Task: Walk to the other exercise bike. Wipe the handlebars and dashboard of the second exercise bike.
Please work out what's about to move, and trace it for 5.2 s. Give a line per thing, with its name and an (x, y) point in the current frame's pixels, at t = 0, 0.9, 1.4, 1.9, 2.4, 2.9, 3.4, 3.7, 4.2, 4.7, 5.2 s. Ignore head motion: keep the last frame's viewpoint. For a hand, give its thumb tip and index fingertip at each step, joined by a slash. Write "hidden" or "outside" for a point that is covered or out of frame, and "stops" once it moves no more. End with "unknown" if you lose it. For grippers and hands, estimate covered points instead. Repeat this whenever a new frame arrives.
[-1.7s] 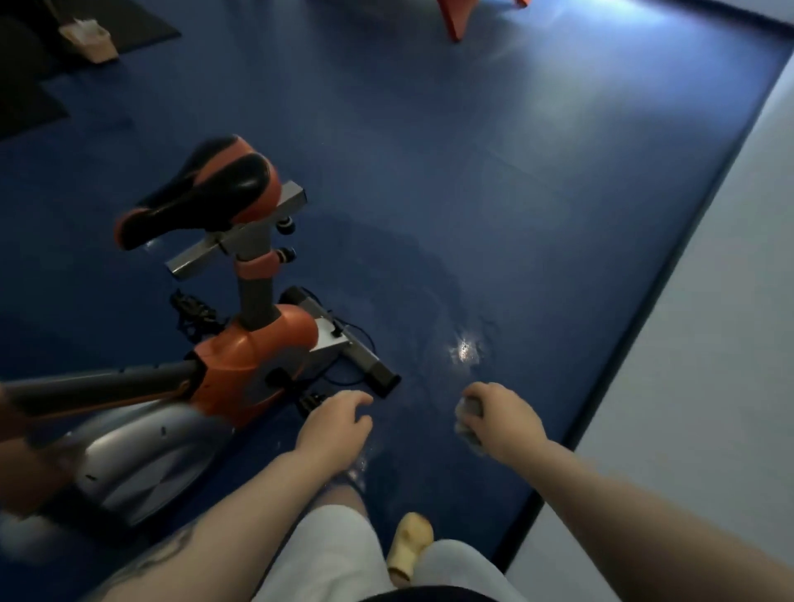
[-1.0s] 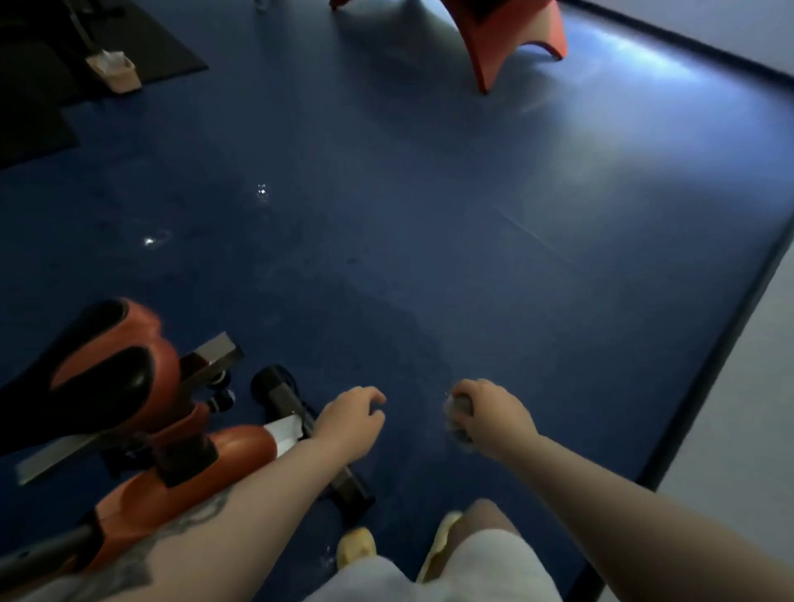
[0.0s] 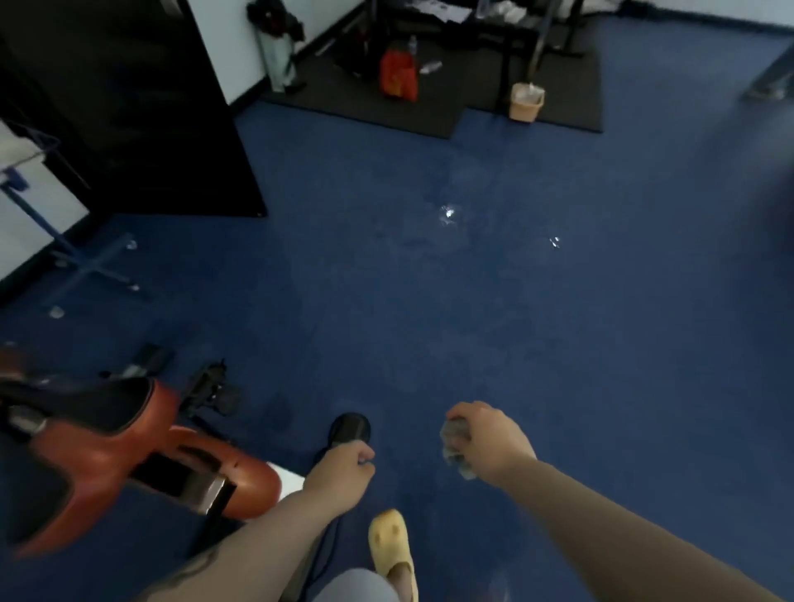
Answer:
gray cleaning cloth: (457, 443) (397, 233) (307, 193) (204, 176) (18, 161) outside outside outside outside outside outside
left hand: (368, 461)/(374, 455) (358, 290)/(358, 290) (280, 228)/(277, 231) (210, 222)/(209, 225) (35, 226)/(27, 226) outside outside outside outside outside outside
right hand: (462, 444)/(446, 420) (396, 229)/(381, 229) (300, 186)/(286, 191) (200, 169)/(188, 181) (5, 159)/outside outside outside outside outside outside outside

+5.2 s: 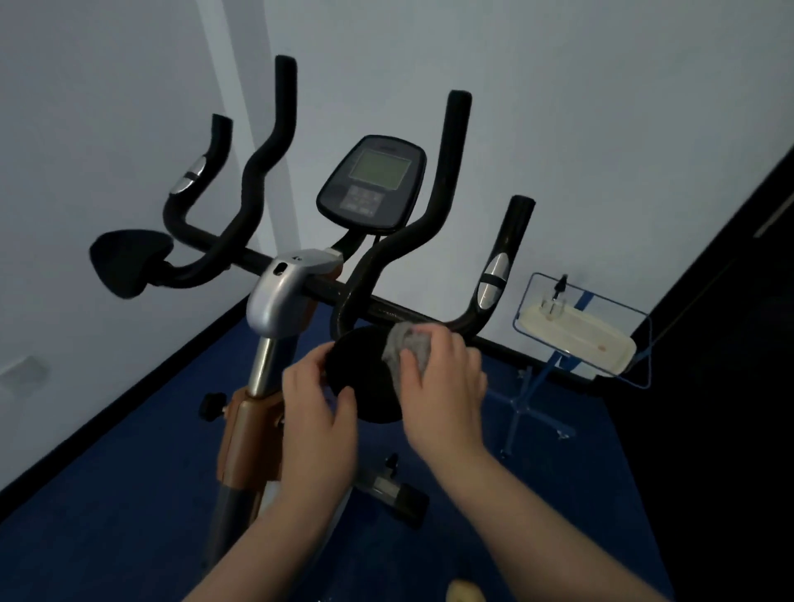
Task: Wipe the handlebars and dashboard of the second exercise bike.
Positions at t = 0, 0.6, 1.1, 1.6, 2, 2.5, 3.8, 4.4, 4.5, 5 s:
gray cleaning cloth: (404, 350) (409, 319) (378, 302) (446, 325) (492, 249) (478, 276) (522, 241) (459, 312) (415, 331) (395, 319)
left hand: (350, 384)/(342, 342) (378, 328)/(381, 300) (382, 336)/(382, 309) (390, 335)/(399, 310) (437, 277)/(454, 264) (484, 293)/(462, 318) (483, 283)/(465, 315) (415, 279)/(419, 275) (382, 300)/(388, 289) (334, 320)/(335, 313)
right hand: (406, 348)/(408, 331) (410, 327)/(424, 316) (364, 301)/(372, 299) (473, 342)/(435, 321) (512, 250)/(493, 243) (484, 273)/(473, 272) (529, 232)/(522, 223) (470, 311)/(459, 298) (428, 335)/(428, 323) (395, 323)/(400, 311)

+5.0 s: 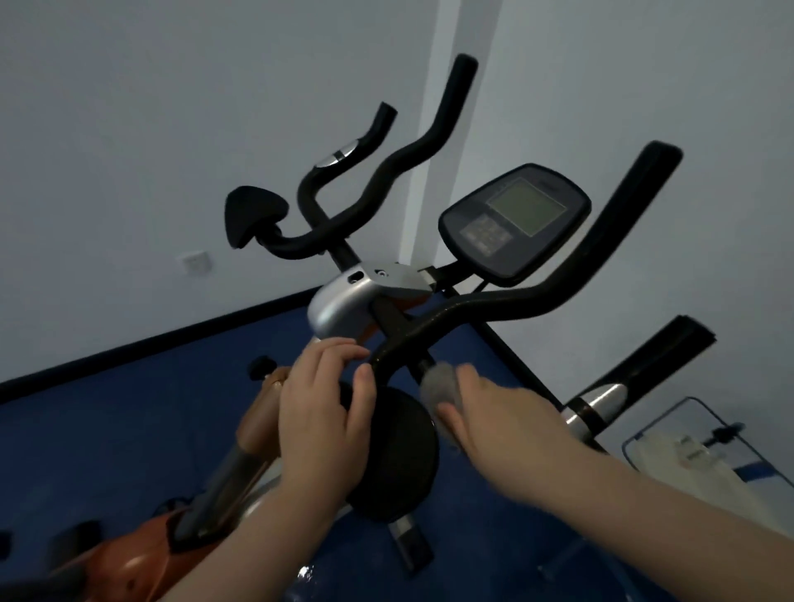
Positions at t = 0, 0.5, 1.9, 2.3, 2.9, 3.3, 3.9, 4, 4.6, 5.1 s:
gray cleaning cloth: (440, 390) (520, 436) (535, 404) (444, 403) (380, 350) (416, 349) (405, 342) (412, 337) (458, 319) (460, 305)
left hand: (361, 364)/(369, 355) (480, 379)/(481, 359) (487, 365)/(504, 359) (368, 367)/(380, 355) (330, 364)/(346, 368) (345, 361)/(354, 370) (347, 363)/(356, 372) (356, 358)/(362, 364) (367, 330)/(373, 340) (362, 332)/(371, 342)
right hand: (434, 396)/(453, 382) (549, 457)/(526, 411) (529, 430)/(547, 380) (453, 461)/(474, 413) (367, 325)/(366, 309) (413, 321)/(393, 315) (395, 349)/(391, 325) (415, 357)/(408, 330) (450, 306)/(448, 290) (444, 276)/(449, 261)

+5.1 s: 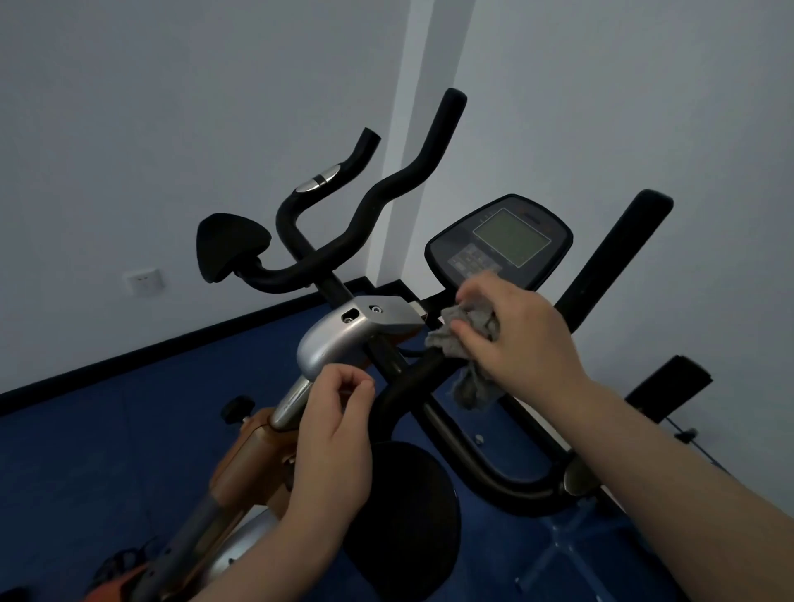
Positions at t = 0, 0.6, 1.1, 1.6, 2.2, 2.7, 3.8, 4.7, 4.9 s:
gray cleaning cloth: (466, 348) (433, 353) (557, 288) (491, 326) (560, 302) (558, 305) (628, 281) (544, 310) (567, 289)
left hand: (367, 381)/(379, 393) (389, 357)/(403, 357) (422, 351)/(435, 346) (419, 355)/(430, 353) (426, 360)/(436, 357) (481, 299)/(496, 298) (513, 308)/(510, 328) (493, 313)/(490, 324) (478, 345)/(482, 320)
right hand: (449, 318)/(453, 302) (444, 350)/(438, 336) (562, 266)/(569, 254) (509, 332)/(499, 316) (558, 327)/(557, 294) (519, 324)/(538, 304) (633, 281)/(627, 262) (569, 288)/(553, 283) (588, 295)/(579, 269)

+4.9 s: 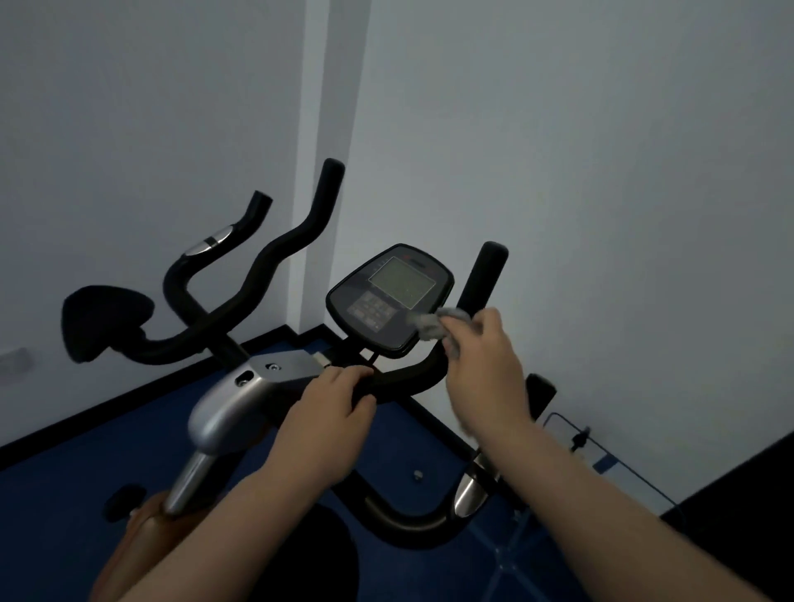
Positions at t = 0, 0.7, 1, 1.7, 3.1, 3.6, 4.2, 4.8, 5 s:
gray cleaning cloth: (442, 328) (320, 402) (297, 421) (349, 478) (329, 447) (490, 425) (533, 366) (504, 455) (452, 506)
left hand: (370, 390)/(374, 365) (259, 468)/(283, 457) (250, 479)/(270, 468) (297, 469)/(311, 458) (299, 484)/(309, 481) (406, 452)/(413, 444) (394, 452)/(398, 461) (375, 437)/(385, 446) (340, 435)/(350, 428)
right hand: (458, 332)/(449, 309) (341, 413)/(322, 374) (313, 440)/(301, 408) (334, 496)/(321, 465) (315, 452)/(333, 444) (489, 453)/(480, 434) (535, 358)/(522, 352) (490, 466)/(488, 424) (396, 563)/(385, 513)

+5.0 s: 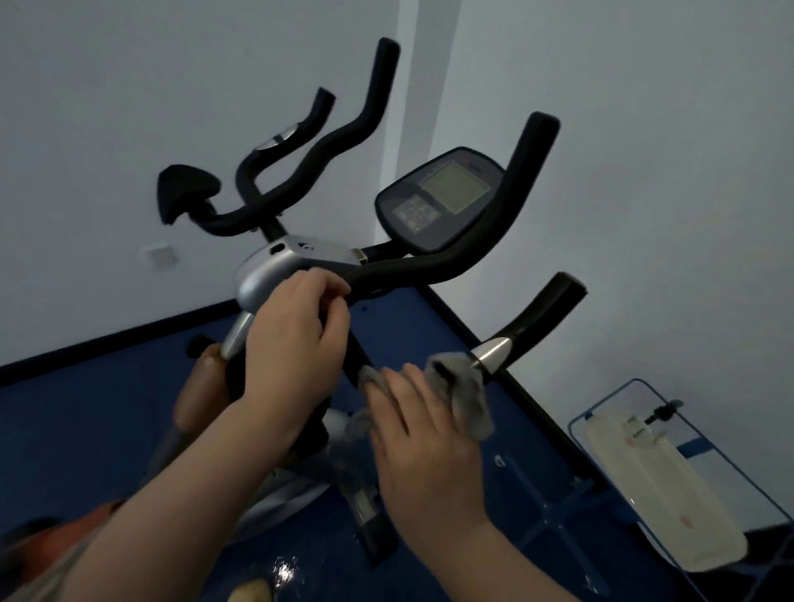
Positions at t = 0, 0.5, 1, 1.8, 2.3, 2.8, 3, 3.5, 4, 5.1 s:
gray cleaning cloth: (440, 390) (370, 381) (343, 332) (289, 277) (302, 279) (281, 282) (282, 268) (247, 240) (259, 242) (304, 230)
left hand: (335, 295)/(346, 291) (274, 319)/(287, 319) (280, 324)/(291, 313) (284, 323)/(279, 308) (284, 323)/(283, 312) (283, 321)/(282, 313) (282, 321)/(281, 313) (214, 291)/(222, 289) (218, 259)/(251, 257) (247, 232)/(273, 230)
right hand: (375, 422)/(372, 378) (367, 407)/(393, 395) (347, 337)/(347, 326) (286, 287)/(286, 272) (304, 290)/(300, 278) (285, 291)/(272, 289) (291, 276)/(290, 265) (259, 245)/(254, 236) (266, 290)/(228, 281) (295, 237)/(319, 239)

